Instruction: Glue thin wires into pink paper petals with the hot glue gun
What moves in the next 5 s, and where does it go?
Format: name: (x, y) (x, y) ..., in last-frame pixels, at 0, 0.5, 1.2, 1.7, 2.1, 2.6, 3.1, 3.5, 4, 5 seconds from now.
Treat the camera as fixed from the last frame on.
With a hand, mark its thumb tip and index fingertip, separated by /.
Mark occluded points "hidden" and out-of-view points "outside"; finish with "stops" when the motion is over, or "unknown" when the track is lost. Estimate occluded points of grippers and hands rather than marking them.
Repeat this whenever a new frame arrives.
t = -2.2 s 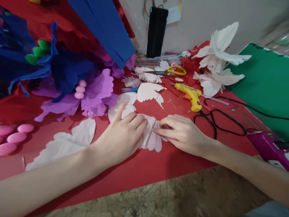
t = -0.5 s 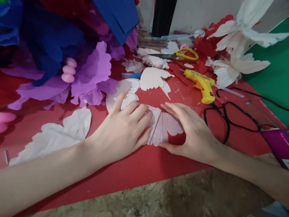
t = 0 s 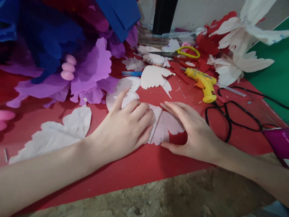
thin silver wire: (163, 127) (165, 128) (165, 128) (167, 133) (167, 130) (167, 125) (166, 127) stops
left hand: (152, 123)/(150, 118) (153, 123)/(150, 117) (152, 123)/(150, 117) (153, 128)/(161, 125) (151, 127)/(159, 130) (169, 137)/(169, 113) (166, 141)/(168, 113) (168, 144)/(168, 114) (167, 146)/(169, 106) (165, 145)/(167, 115)
right hand: (160, 140)/(163, 105) (165, 140)/(162, 106) (169, 132)/(164, 106) (179, 128)/(169, 126) (183, 132)/(170, 131) (182, 135)/(170, 133) (185, 134)/(171, 133) (186, 135)/(171, 134) (186, 135)/(170, 133) (190, 131)/(175, 133)

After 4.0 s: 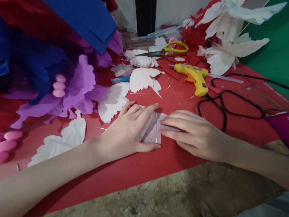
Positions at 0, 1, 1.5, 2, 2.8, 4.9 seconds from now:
yellow hot glue gun: (195, 74) (195, 74) (194, 75) (204, 68) (234, 50) (192, 100)
left hand: (160, 146)/(158, 107) (158, 146)/(157, 115) (158, 146)/(157, 121) (158, 146)/(156, 121) (159, 143)/(155, 123) (158, 144)/(157, 120)
right hand: (174, 134)/(161, 134) (177, 129)/(164, 132) (194, 84)/(202, 85) unknown

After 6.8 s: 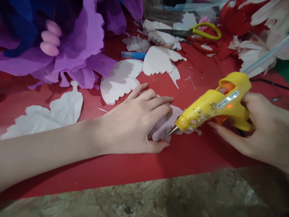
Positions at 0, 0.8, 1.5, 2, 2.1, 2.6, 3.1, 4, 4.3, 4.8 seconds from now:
yellow hot glue gun: (220, 102) (223, 101) (230, 91) (234, 86) (234, 86) (241, 92) (218, 105) (220, 103) (226, 102) (230, 92)
left hand: (166, 138)/(168, 115) (166, 138)/(171, 111) (165, 136)/(174, 105) (166, 134)/(176, 101) (166, 133)/(176, 101) (164, 135)/(174, 104) (166, 136)/(173, 103) (166, 136)/(173, 103) stops
right hand: (212, 122)/(223, 107) (216, 118)/(223, 101) (218, 109)/(231, 96) (219, 102)/(233, 92) (218, 102)/(233, 92) (210, 120)/(237, 99) (207, 130)/(222, 107) (205, 125)/(222, 103) (208, 126)/(226, 103) (206, 118)/(230, 97)

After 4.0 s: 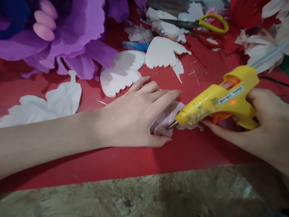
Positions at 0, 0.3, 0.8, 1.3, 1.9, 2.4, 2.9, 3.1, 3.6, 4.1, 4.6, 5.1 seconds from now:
yellow hot glue gun: (225, 98) (232, 97) (236, 87) (239, 84) (239, 81) (241, 83) (230, 90) (244, 77) (233, 83) (261, 64) (248, 69) (248, 70)
pale pink layered paper petal: (168, 119) (168, 119) (168, 119) (168, 119) (168, 119) (168, 119) (168, 119) (168, 119) (168, 119) (182, 113) (179, 114) (171, 116)
thin silver wire: (170, 119) (170, 119) (170, 120) (169, 120) (170, 120) (169, 121) (170, 121) (171, 120) (173, 122) (181, 121) hidden hidden
left hand: (167, 131)/(176, 98) (167, 132)/(177, 98) (167, 134)/(177, 100) (166, 131)/(177, 99) (167, 131)/(178, 98) (167, 131)/(178, 98) (166, 132)/(178, 99) (168, 130)/(178, 95) (167, 137)/(177, 96) (191, 115)/(181, 78) (159, 127)/(175, 117) (159, 161)/(176, 125)
right hand: (208, 120)/(226, 99) (212, 121)/(231, 99) (210, 113)/(235, 93) (210, 113)/(238, 94) (206, 100)/(237, 88) (210, 107)/(237, 91) (213, 115)/(233, 95) (217, 103)/(242, 91) (216, 106)/(225, 86) (228, 88)/(247, 78) (221, 86)/(244, 82) (217, 89)/(240, 87)

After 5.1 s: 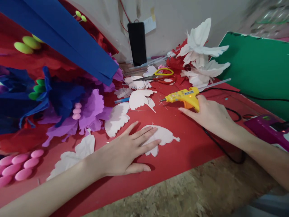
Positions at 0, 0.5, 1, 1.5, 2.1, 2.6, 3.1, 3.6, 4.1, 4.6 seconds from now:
yellow hot glue gun: (186, 97) (184, 99) (180, 102) stops
pale pink layered paper petal: (154, 137) (155, 138) (155, 137) (154, 139) (153, 144) (152, 144) (152, 143) (152, 144) (143, 141) (151, 149)
left hand: (152, 173)/(160, 142) (151, 179)/(164, 152) (152, 174)/(160, 141) (158, 160)/(159, 131) (163, 172)/(158, 135) (158, 163)/(156, 133) (157, 162)/(156, 133) (156, 162)/(157, 133) (167, 184)/(167, 154) (159, 164)/(151, 138)
right hand: (179, 109)/(194, 103) (177, 110)/(190, 105) (179, 123)/(171, 123) (171, 140)/(160, 137) (170, 135)/(164, 136) (143, 91)/(140, 94) unknown

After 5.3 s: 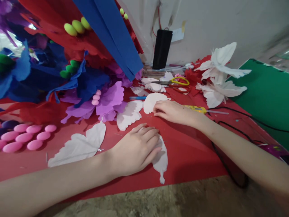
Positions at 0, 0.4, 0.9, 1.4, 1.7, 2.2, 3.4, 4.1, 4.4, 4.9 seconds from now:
pale pink layered paper petal: (158, 153) (155, 149) (155, 148) (156, 150) (157, 152) (158, 151) (159, 151) (159, 151) (159, 152) (162, 148)
thin silver wire: hidden hidden hidden hidden (160, 144) (158, 149) (162, 151) (163, 151) (161, 155) (165, 155)
left hand: (159, 147)/(159, 141) (147, 135)/(152, 138) (145, 130)/(149, 134) (149, 137)/(149, 141) (158, 163)/(146, 152) (160, 163)/(147, 155) (160, 161)/(147, 155) (161, 159)/(148, 154) (157, 145)/(156, 147) (156, 143)/(158, 144)
right hand: (155, 114)/(155, 116) (161, 113)/(161, 113) (158, 113)/(159, 116) (166, 140)/(166, 142) (167, 148)/(164, 151) (172, 137)/(170, 139) (173, 146)/(165, 143) (170, 147)/(170, 144) (157, 162)/(169, 140) (158, 157)/(167, 140)

